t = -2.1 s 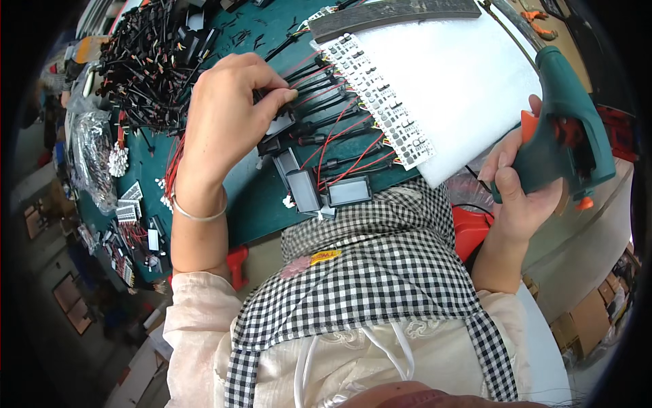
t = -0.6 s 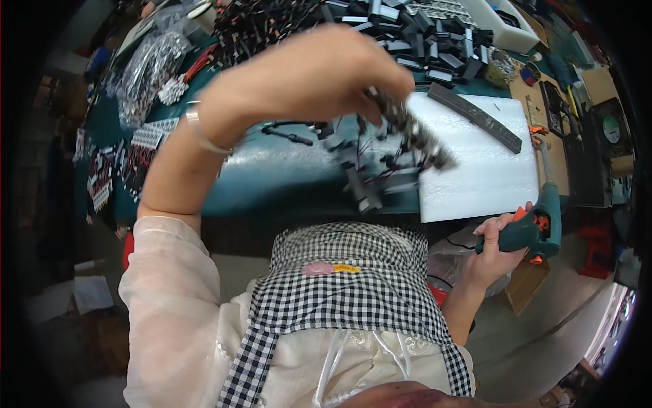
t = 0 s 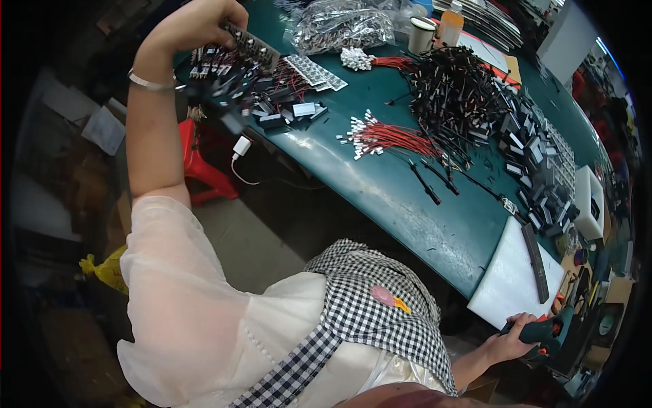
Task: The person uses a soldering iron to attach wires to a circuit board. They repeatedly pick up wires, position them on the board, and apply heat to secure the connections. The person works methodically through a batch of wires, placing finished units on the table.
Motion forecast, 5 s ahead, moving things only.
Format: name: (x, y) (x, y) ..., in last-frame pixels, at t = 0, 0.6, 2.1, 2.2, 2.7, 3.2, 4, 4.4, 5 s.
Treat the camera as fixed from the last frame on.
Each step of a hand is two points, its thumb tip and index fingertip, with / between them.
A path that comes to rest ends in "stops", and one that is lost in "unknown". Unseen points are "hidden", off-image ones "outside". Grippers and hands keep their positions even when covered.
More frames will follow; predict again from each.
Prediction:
green soldering gun: (545, 331) (538, 340) (539, 367) (539, 368) (531, 391) (550, 363) (540, 265) (583, 301) (546, 350)
circuit board strip with attached wires: (251, 48) (298, 73) (280, 55) stops
white circuit board panel: (558, 153) (558, 153) (561, 149) (570, 143) (547, 199) (509, 285) (501, 286) (530, 293) (515, 300)
dark flat metal bar: (535, 263) (535, 263) (535, 263) (535, 263) (535, 263) (535, 263) (532, 245) (537, 270) (542, 312)
left hand: (227, 46)/(235, 32) (281, 66)/(306, 64) (564, 115)/(565, 103) (575, 113)/(578, 101) (523, 147)/(531, 142) (462, 297)/(471, 276) (452, 275)/(447, 272) (484, 281)/(485, 280) (478, 302)/(470, 297)
right hand: (528, 313)/(539, 314) (522, 323)/(540, 325) (515, 354)/(536, 354) (516, 355)/(537, 355) (508, 374)/(531, 377) (520, 353)/(530, 360) (533, 287)/(553, 263) (560, 315)/(585, 303) (516, 340)/(531, 348)

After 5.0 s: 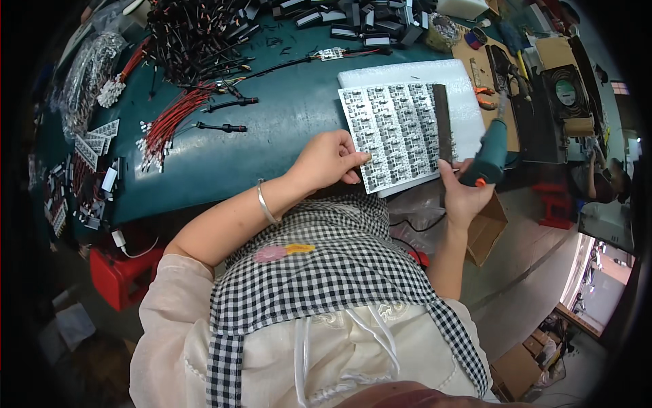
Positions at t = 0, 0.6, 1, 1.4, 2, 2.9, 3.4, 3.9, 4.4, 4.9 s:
green soldering gun: (490, 155) (432, 117) (420, 122) (470, 172) (415, 128) (413, 110) (411, 119) (406, 121) (433, 120) (408, 135)
white circuit board panel: (395, 135) (383, 128) (393, 121) stops
dark flat metal bar: (442, 124) (388, 103) (360, 93) stops
short black connector cable: (233, 103) (233, 103) (233, 103) (234, 105) (329, 160) (339, 148) (330, 153) (343, 153) (364, 146) (362, 149)
left hand: (365, 158)/(355, 159) (352, 156)/(336, 160) (281, 163)/(277, 148) (213, 113)/(212, 104) (335, 145)/(336, 142) (337, 155)/(338, 142) (332, 154)/(334, 144) (340, 155)/(340, 148) (360, 150)/(361, 141) (360, 154)/(360, 143)
right hand: (444, 162)/(469, 161) (397, 141)/(435, 119) (391, 143)/(434, 118) (408, 183)/(445, 166) (340, 166)/(374, 116) (355, 141)/(362, 130) (349, 149)/(360, 136) (362, 154)/(381, 134) (385, 153)/(412, 140) (379, 169)/(421, 137)

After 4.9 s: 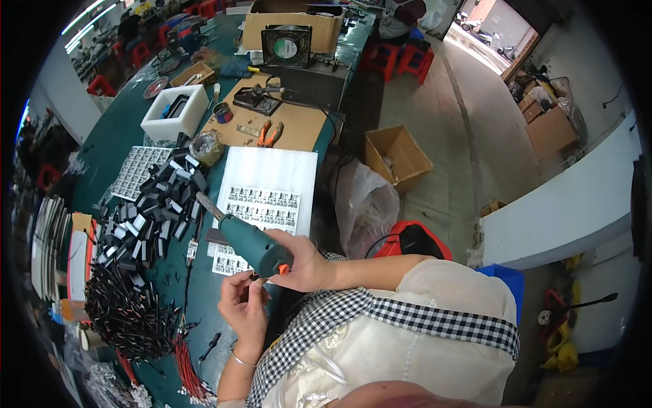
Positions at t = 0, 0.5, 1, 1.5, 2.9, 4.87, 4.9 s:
green soldering gun: (253, 245) (312, 185) (306, 187) (267, 227) (267, 230) (281, 201) (282, 201)
short black connector cable: (254, 277) (256, 276) (258, 275) (260, 274) (261, 280) (273, 268) (273, 268)
left hand: (258, 278)/(251, 275) (166, 263)/(163, 261) (63, 356)/(64, 354) (258, 276)/(256, 272) (258, 278)/(252, 275) (258, 273)/(265, 264) (258, 273)/(265, 264)
right hand: (269, 275)/(258, 236) (298, 228)/(297, 207) (295, 233)/(292, 213) (271, 266)/(266, 251) (271, 274)/(262, 249) (281, 262)/(267, 219) (281, 262)/(267, 219)

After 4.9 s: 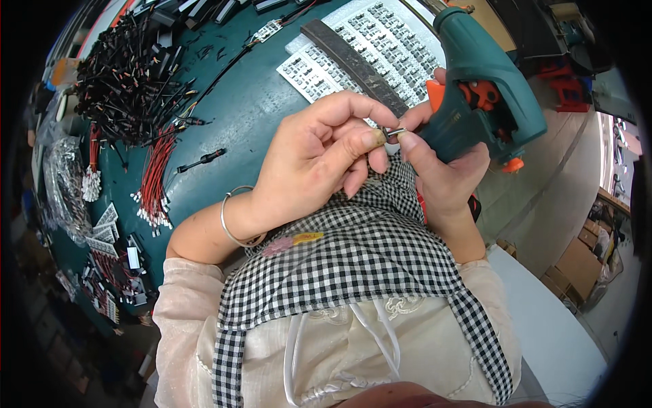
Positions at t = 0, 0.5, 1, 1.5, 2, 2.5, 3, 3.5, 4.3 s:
green soldering gun: (481, 82) (486, 80) (485, 84) (485, 82) (485, 80) (479, 77) (481, 77) (459, 64) (445, 93)
short black connector cable: (386, 135) (386, 137) (385, 140) (385, 139) (386, 141) (380, 127) (383, 129) (379, 142) (268, 83)
left hand: (378, 129)/(387, 123) (382, 147)/(390, 123) (380, 151)/(382, 126) (379, 148)/(382, 130) (378, 146)/(382, 135) (375, 135)/(375, 112) (376, 126)/(382, 117) (379, 150)/(382, 135) (279, 81)/(270, 75)
right hand: (404, 136)/(434, 76) (403, 131)/(437, 74) (403, 138)/(436, 78) (401, 136)/(434, 74) (399, 135)/(432, 75) (399, 136)/(428, 73) (406, 129)/(439, 68) (403, 129)/(416, 69) (423, 147)/(424, 97)

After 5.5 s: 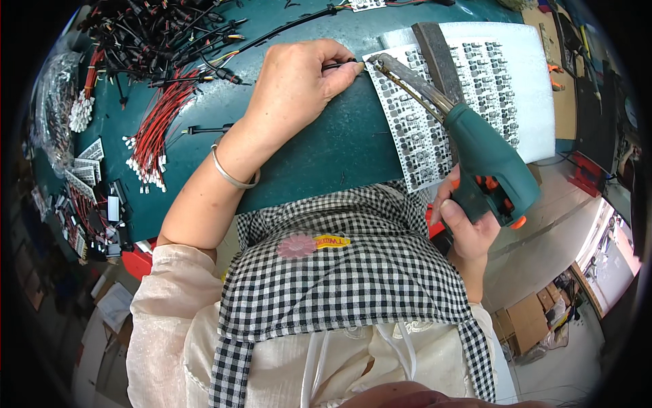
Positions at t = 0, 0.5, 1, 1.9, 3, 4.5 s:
green soldering gun: (487, 161) (496, 156) (497, 159) (509, 172) (495, 171) (493, 165)
right hand: (440, 205)/(456, 168) (451, 200)/(464, 158) (451, 200)/(471, 154) (461, 211)/(476, 164) (447, 214)/(472, 167) (442, 209)/(465, 161)

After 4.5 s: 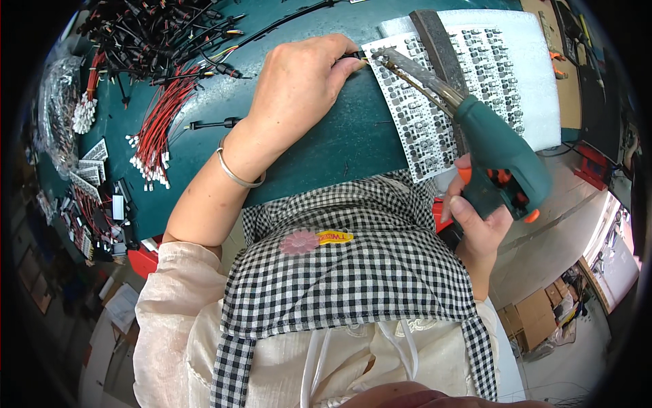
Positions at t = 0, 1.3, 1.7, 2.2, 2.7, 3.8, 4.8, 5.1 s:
green soldering gun: (499, 153) (519, 170) (513, 174) (505, 173) (488, 167) (512, 160) (506, 174) (494, 173)
right hand: (450, 199)/(471, 150) (466, 214)/(497, 157) (457, 215)/(487, 162) (449, 214)/(473, 168) (436, 206)/(447, 183) (463, 198)/(479, 152) (454, 211)/(478, 163) (445, 211)/(464, 171)

